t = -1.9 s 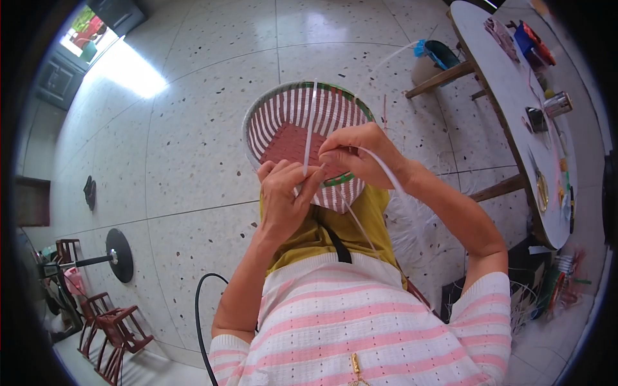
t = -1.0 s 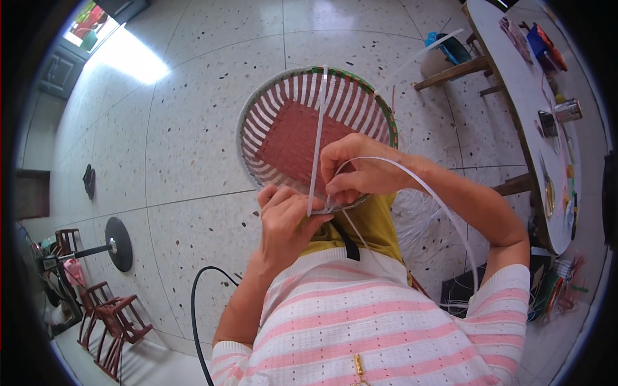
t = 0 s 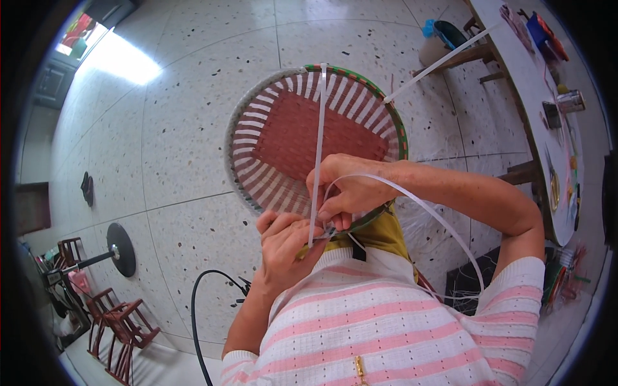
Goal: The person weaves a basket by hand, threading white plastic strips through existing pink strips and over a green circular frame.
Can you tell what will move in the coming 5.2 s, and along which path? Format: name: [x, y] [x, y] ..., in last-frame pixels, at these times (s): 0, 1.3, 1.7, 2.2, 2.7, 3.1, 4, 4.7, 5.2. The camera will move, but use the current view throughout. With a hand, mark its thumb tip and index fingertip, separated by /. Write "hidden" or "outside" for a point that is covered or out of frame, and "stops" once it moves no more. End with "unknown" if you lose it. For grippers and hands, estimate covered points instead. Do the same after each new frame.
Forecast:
pink and white woven basket with green rim: [317, 149] [319, 148] [320, 145] [322, 142] [326, 144] [322, 143] [329, 135] [327, 128] [327, 134]
long white plastic weaving strip: [431, 210] [463, 179] [463, 159] [468, 157] [467, 154] [469, 156] [463, 161] [399, 91] [478, 218]
small metal clip: hidden [394, 200] [394, 200] [394, 200] [394, 200] [394, 200] [394, 200] [394, 200] [394, 157]
left hand: [323, 237]/[319, 233] [322, 237]/[323, 230] [322, 230]/[321, 220] [324, 222]/[320, 217] [327, 222]/[320, 216] [325, 219]/[320, 215] [328, 212]/[322, 204] [330, 179]/[332, 165] [341, 178]/[340, 166]
right hand: [321, 216]/[324, 215] [324, 225]/[326, 220] [328, 219]/[329, 213] [329, 217]/[328, 208] [329, 219]/[333, 208] [333, 217]/[331, 211] [330, 208]/[328, 202] [351, 199]/[356, 209] [349, 155]/[353, 172]

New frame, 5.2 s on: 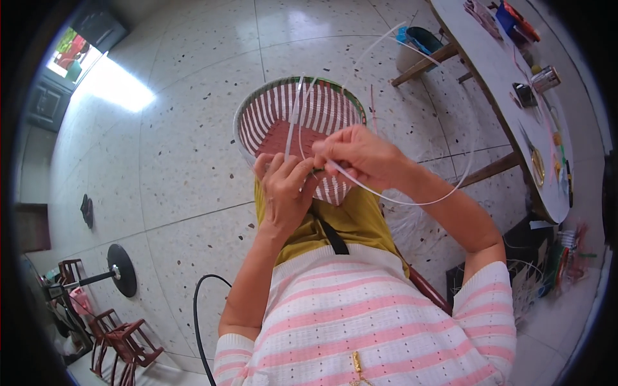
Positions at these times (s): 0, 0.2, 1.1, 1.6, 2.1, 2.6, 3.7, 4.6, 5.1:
pink and white woven basket with green rim: [301, 137] [302, 134] [300, 135] [300, 136] [299, 137] [301, 137] [296, 134] [291, 130] [289, 128]
long white plastic weaving strip: [449, 193] [327, 85] [315, 30] [321, 32] [324, 36] [324, 113] [301, 139] hidden hidden
small metal clip: [356, 146] [356, 135] [356, 142] [361, 141] [357, 136] [344, 110] stops
left hand: [317, 175]/[315, 164] [318, 167]/[314, 156] [315, 175]/[306, 165] [315, 177]/[309, 166] [315, 175]/[311, 165] [315, 174]/[313, 166] [314, 165]/[295, 143] [321, 144]/[304, 124] [313, 145]/[309, 134]
right hand: [320, 151]/[324, 165] [357, 116]/[353, 115] [359, 127]/[359, 135] [360, 129]/[362, 135] [356, 140]/[358, 130] [344, 166]/[336, 151] [338, 217]/[333, 212] unknown

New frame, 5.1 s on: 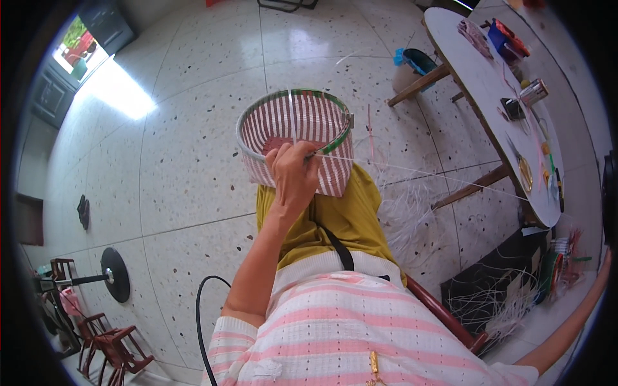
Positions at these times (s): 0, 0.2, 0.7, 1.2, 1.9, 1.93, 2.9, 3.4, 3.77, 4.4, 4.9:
pink and white woven basket with green rim: [295, 140] [291, 142] [295, 147] [295, 149] [298, 150] stops
long white plastic weaving strip: hidden hidden [317, 233] [429, 144] [336, 159] [340, 155] [439, 152] [438, 153] [437, 157] [435, 160] [431, 160]
left hand: [317, 156]/[313, 146] [307, 163]/[306, 153] [300, 181]/[300, 173] [300, 191]/[304, 178] [300, 188]/[304, 178] [300, 188]/[304, 178] [298, 181]/[301, 171] stops

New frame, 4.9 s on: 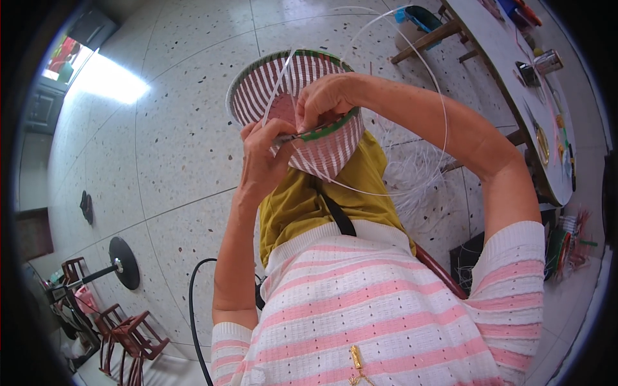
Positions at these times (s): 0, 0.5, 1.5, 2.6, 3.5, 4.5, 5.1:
long white plastic weaving strip: [445, 121] [453, 111] [367, 174] [400, 164] [425, 134] [424, 118] [342, 90]
left hand: [297, 143]/[292, 136] [299, 141]/[295, 131] [304, 133]/[301, 127] [310, 162]/[305, 150] [314, 178]/[299, 166] [311, 176]/[295, 167] [304, 152]/[303, 139]
right hand: [298, 138]/[299, 136] [302, 129]/[307, 126] [431, 244]/[434, 242] [364, 130]/[349, 134] [302, 158]/[301, 162] [304, 164]/[304, 166] [349, 173]/[351, 164]

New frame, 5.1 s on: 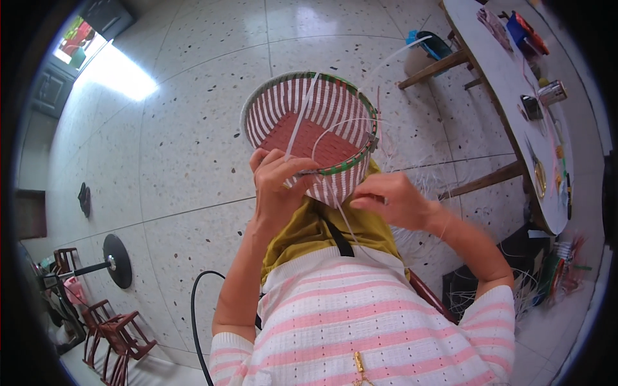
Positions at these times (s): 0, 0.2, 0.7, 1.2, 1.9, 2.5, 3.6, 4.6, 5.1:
long white plastic weaving strip: [352, 121] [340, 210] [354, 227] [318, 174] [371, 200] [369, 207] [299, 179] [283, 184] [283, 191]
left hand: [311, 179]/[312, 167] [313, 176]/[314, 166] [316, 170]/[316, 160] [312, 169]/[312, 157] [314, 163]/[309, 150] [316, 167]/[315, 153] [311, 174]/[313, 159] stops
right hand: [353, 203]/[355, 195] [336, 203]/[338, 196] [341, 226]/[339, 217] [328, 180]/[328, 175] [452, 272]/[453, 271] [461, 227]/[458, 230] [317, 145]/[315, 144] [319, 157]/[317, 153] [319, 156]/[315, 154]

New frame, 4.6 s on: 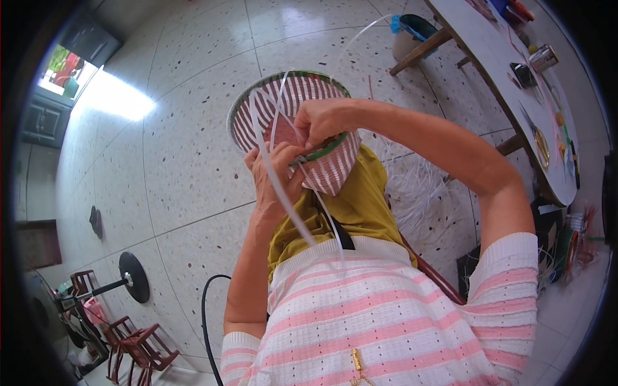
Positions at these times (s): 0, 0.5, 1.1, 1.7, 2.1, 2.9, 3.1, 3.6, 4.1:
long white plastic weaving strip: [275, 183] [276, 190] [252, 195] [237, 164] [211, 161] [260, 202] [266, 161] [264, 168] [241, 237]
left hand: [306, 167]/[301, 154] [303, 166]/[299, 153] [277, 147]/[286, 129] [291, 145]/[283, 131] [292, 151]/[283, 135] [295, 172]/[294, 157] [295, 174]/[292, 160] [294, 177]/[292, 162] [294, 170]/[289, 156]
right hand: [308, 153]/[306, 149] [307, 152]/[303, 150] [296, 132]/[293, 130] [295, 130]/[287, 128] [299, 138]/[288, 135] [302, 156]/[296, 152] [301, 158]/[295, 154] [302, 161]/[296, 157] [296, 156]/[296, 156]

